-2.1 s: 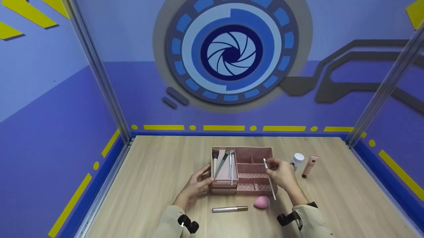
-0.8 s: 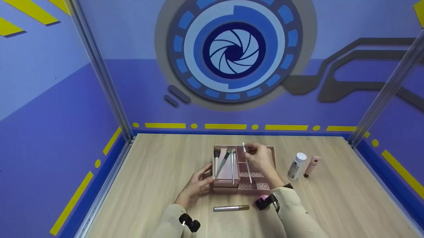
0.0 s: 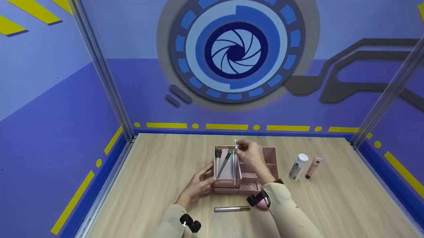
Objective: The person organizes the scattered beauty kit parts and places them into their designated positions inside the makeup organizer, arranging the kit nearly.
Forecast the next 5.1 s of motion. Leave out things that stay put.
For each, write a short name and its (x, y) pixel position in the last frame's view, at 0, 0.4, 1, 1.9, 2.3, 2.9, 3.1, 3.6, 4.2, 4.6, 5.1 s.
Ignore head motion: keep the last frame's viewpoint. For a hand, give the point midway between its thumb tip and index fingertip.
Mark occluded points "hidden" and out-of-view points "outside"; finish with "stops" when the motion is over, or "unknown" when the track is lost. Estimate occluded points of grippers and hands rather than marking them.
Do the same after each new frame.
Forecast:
right hand: (238, 149) (235, 149) (237, 149) (241, 151) (244, 153) (247, 163) (248, 166) (248, 175) (244, 184) (240, 193) (240, 200)

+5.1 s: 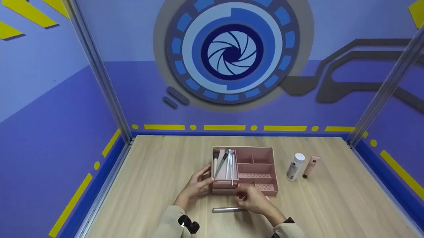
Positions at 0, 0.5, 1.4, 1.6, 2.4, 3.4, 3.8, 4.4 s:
slim silver cosmetic tube: (231, 210) (231, 210) (231, 210) (232, 208) (244, 202) (255, 192) (258, 186) (260, 178)
right hand: (238, 200) (236, 205) (240, 211) (241, 209) (252, 204) (264, 194) (266, 188) (267, 180)

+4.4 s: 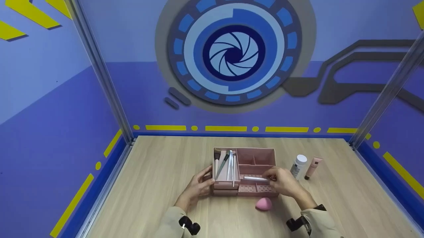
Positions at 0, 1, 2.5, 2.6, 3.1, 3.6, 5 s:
right hand: (268, 182) (265, 173) (267, 177) (266, 180) (266, 190) (266, 197) (263, 203)

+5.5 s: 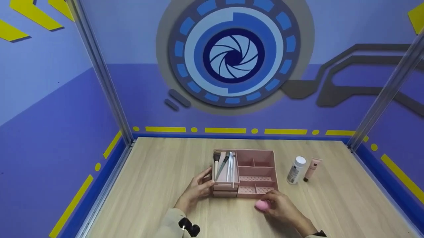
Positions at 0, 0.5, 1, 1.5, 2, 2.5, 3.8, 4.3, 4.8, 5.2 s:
pink makeup sponge: (262, 206) (262, 204) (263, 204) (260, 200) (256, 194) (253, 189) stops
right hand: (264, 207) (262, 205) (262, 204) (260, 200) (258, 195) (254, 191) (251, 189) (251, 189) (253, 190) (259, 186)

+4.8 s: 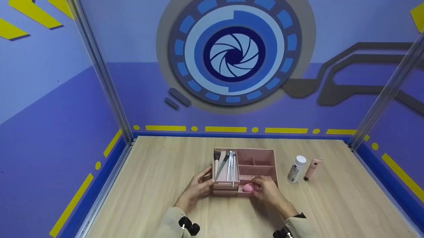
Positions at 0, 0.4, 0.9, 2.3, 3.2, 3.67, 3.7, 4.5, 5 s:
right hand: (253, 189) (259, 185) (270, 180) (307, 161) (316, 159) (317, 160) (317, 160) (317, 165) (319, 161)

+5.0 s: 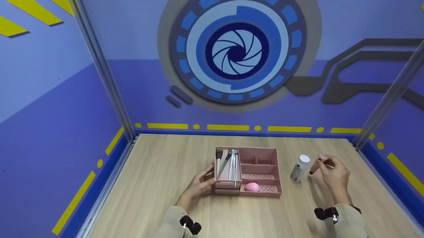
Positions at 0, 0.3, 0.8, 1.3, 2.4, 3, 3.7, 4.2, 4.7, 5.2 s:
pink squeeze tube with dark cap: (317, 164) (317, 157) (307, 148) (291, 145) (264, 151) (261, 154) (257, 157) stops
right hand: (323, 161) (322, 154) (313, 146) (296, 144) (269, 149) (266, 153) (260, 156) (257, 159) stops

